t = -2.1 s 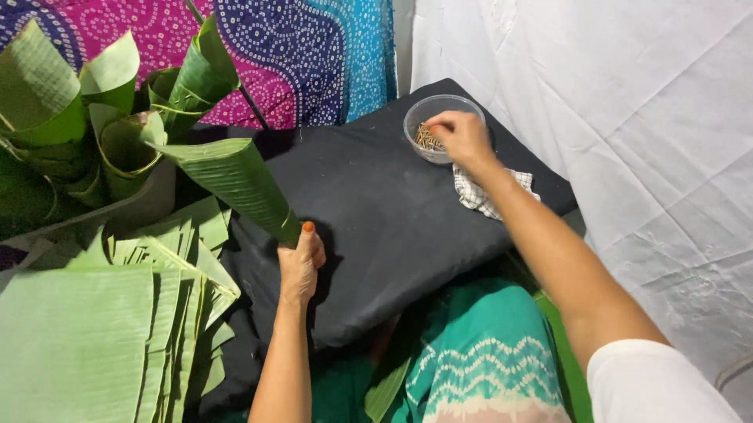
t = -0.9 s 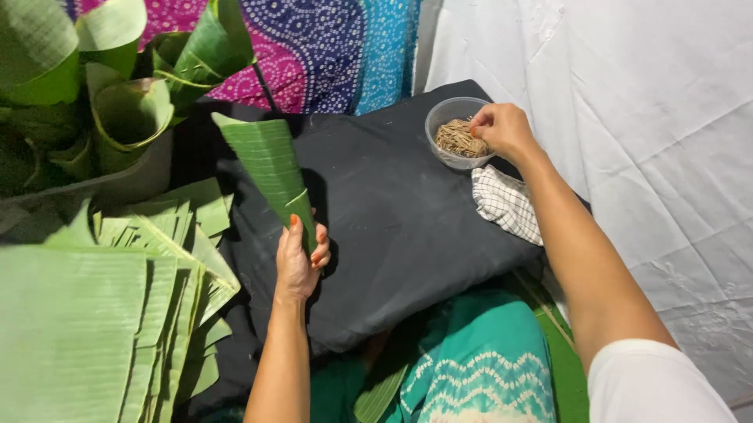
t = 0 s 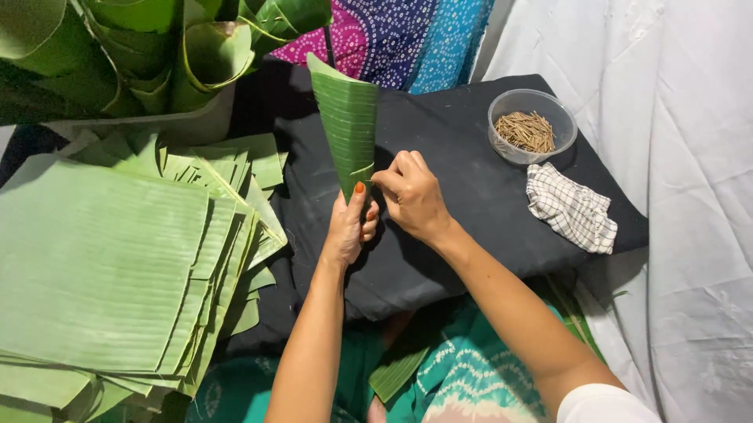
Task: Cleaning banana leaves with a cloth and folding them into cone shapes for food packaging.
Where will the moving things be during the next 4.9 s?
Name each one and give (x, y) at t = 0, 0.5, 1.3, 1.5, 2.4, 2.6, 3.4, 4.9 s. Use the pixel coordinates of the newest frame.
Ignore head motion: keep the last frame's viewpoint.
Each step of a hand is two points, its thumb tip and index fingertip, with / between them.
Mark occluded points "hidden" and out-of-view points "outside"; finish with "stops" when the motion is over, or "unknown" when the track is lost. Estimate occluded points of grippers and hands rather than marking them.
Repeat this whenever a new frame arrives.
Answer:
rolled banana leaf cone: (351, 135) (354, 132) (350, 134) (351, 135) (350, 132) (347, 129) (349, 132) (373, 137)
left hand: (359, 183)/(364, 176) (353, 178)/(366, 172) (349, 178)/(364, 175) (350, 179)/(366, 178) (352, 178)/(369, 180) (348, 177)/(367, 176) (352, 178)/(368, 176) (364, 185)/(377, 183)

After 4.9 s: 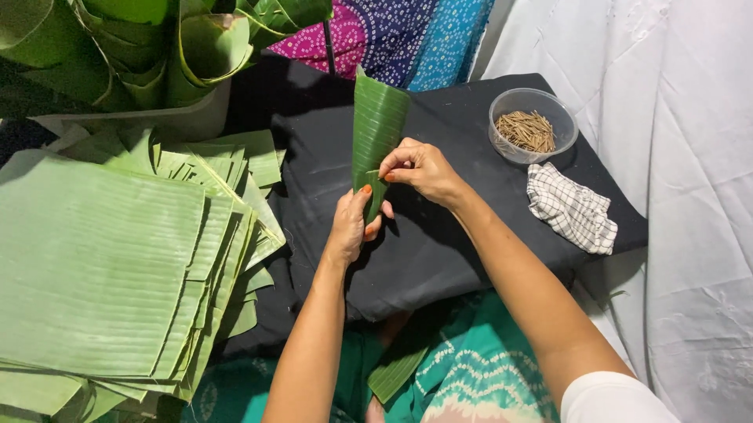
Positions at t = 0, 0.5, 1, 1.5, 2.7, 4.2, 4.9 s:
rolled banana leaf cone: (375, 136) (378, 139) (375, 139) (371, 140) (481, 201) (482, 215) (448, 208)
left hand: (366, 185)/(379, 184) (368, 183)/(383, 194) (367, 185)/(379, 192) (375, 188)/(380, 192) (404, 233)/(406, 208) (375, 230)/(372, 219) (348, 210)/(350, 203)
right hand: (383, 180)/(382, 174) (380, 184)/(377, 179) (380, 181)/(377, 176) (375, 184)/(374, 175) (487, 225)/(493, 212) (512, 226)/(516, 217) (493, 214)/(489, 209)

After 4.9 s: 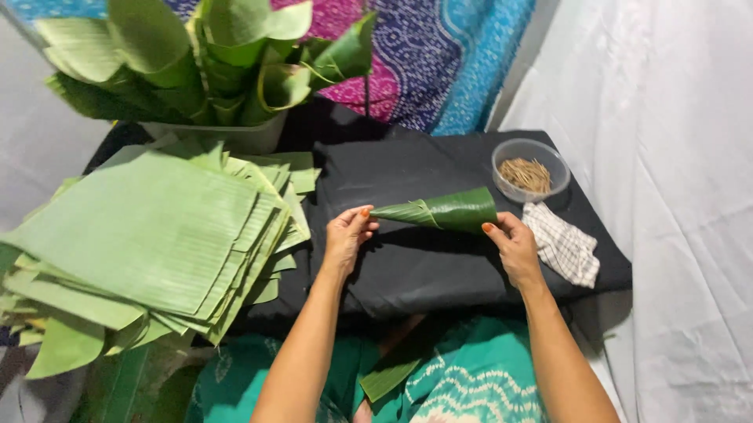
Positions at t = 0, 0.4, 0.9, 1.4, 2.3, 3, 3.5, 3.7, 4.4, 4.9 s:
rolled banana leaf cone: (445, 211) (424, 195) (404, 126) (379, 48) (312, 9) (305, 29) (299, 22) stops
banana leaf sheet: (144, 227) (144, 227) (144, 227) (144, 227) (144, 227) (144, 227) (144, 227) (144, 227) (161, 229) (187, 251)
left hand: (367, 210)/(369, 207) (339, 183)/(344, 180) (333, 114)/(337, 114) (342, 52)/(348, 67) (306, 45)/(315, 48) (302, 63)/(307, 59) (312, 129)/(304, 113) (270, 199)/(258, 180) (239, 254)/(222, 233) (108, 293)/(56, 284)
right hand: (484, 224)/(481, 220) (454, 215)/(459, 198) (436, 143)/(436, 136) (402, 75)/(400, 66) (320, 31)/(309, 13) (317, 52)/(298, 19) (328, 131)/(312, 110) (314, 190)/(302, 181) (246, 202)/(255, 184) (243, 250)/(250, 244)

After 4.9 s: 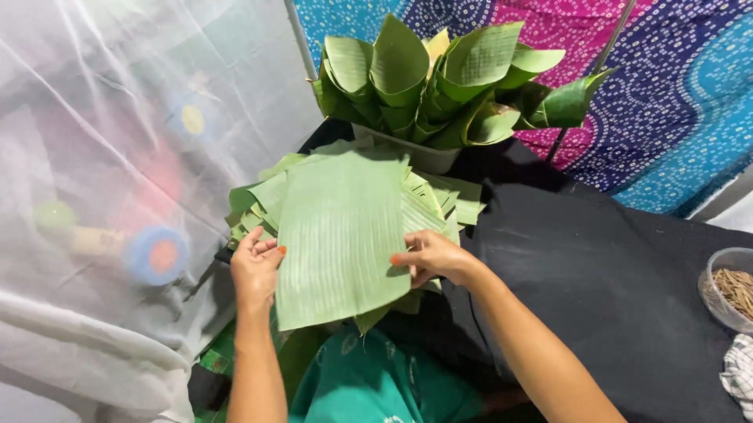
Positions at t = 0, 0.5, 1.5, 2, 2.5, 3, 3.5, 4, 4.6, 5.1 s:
banana leaf sheet: (342, 239) (340, 228) (341, 241) (342, 238) (367, 237) (412, 242) (474, 253) (552, 281) (574, 303) (585, 300)
left hand: (283, 251)/(257, 231) (345, 330)/(368, 311) (244, 288)/(257, 276) (263, 273)/(263, 260) (285, 257)/(286, 245) (326, 243)/(329, 233) (391, 244)/(395, 234) (464, 251)/(469, 244) (498, 264)/(488, 230) (578, 305)/(567, 274)
right hand: (392, 261)/(396, 257) (364, 257)/(368, 259) (437, 226)/(430, 218) (443, 212)/(445, 207) (477, 224)/(476, 220) (530, 243)/(527, 237) (599, 272)/(598, 265) (684, 332)/(684, 325) (698, 367)/(706, 346) (601, 331)/(623, 309)

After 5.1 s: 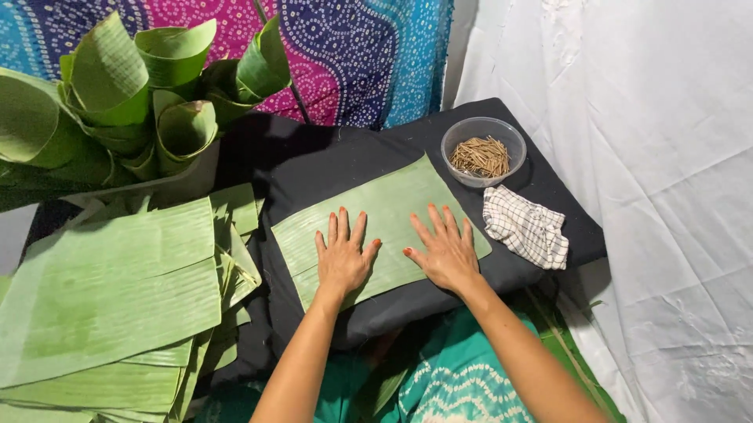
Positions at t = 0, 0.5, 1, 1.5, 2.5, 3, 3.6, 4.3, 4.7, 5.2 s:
banana leaf sheet: (382, 233) (382, 233) (382, 233) (381, 235) (370, 253) (373, 249) (386, 248) (386, 252) (385, 249) (378, 252)
left hand: (379, 240)/(363, 216) (352, 207)/(336, 172) (283, 170)/(282, 144) (355, 220)/(343, 186) (328, 210)/(353, 204) (317, 217)/(317, 212) (391, 257)/(373, 225) (389, 254)/(368, 224) (383, 251)/(360, 224) (296, 284)/(267, 268)
right hand: (405, 249)/(414, 217) (405, 247)/(412, 216) (406, 246)/(414, 215) (406, 245)/(413, 214) (475, 195)/(453, 208) (444, 204)/(440, 199) (418, 210)/(415, 212) (407, 231)/(414, 238) (412, 237)/(412, 249) (412, 239)/(409, 249)

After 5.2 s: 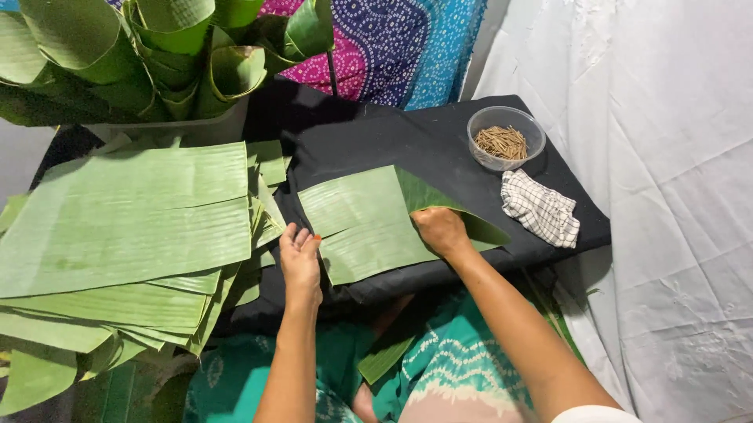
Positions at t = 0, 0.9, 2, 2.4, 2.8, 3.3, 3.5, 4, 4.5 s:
banana leaf sheet: (394, 223) (396, 225) (404, 207) (446, 179) (456, 239) (434, 257) (420, 235) (418, 241) (412, 241)
left hand: (318, 241)/(290, 226) (318, 277)/(313, 259) (362, 203)/(385, 185) (435, 246)/(435, 177) (427, 280)/(452, 206) (399, 303)/(431, 238) (372, 305)/(400, 240) (385, 306)/(393, 224) (384, 318)/(396, 232)
right hand: (426, 216)/(422, 225) (426, 216)/(428, 228) (420, 214)/(419, 219) (436, 191)/(432, 179) (436, 198)/(423, 181) (440, 221)/(417, 211) (471, 166)/(464, 136) (447, 191)/(434, 184) (433, 209)/(421, 198)

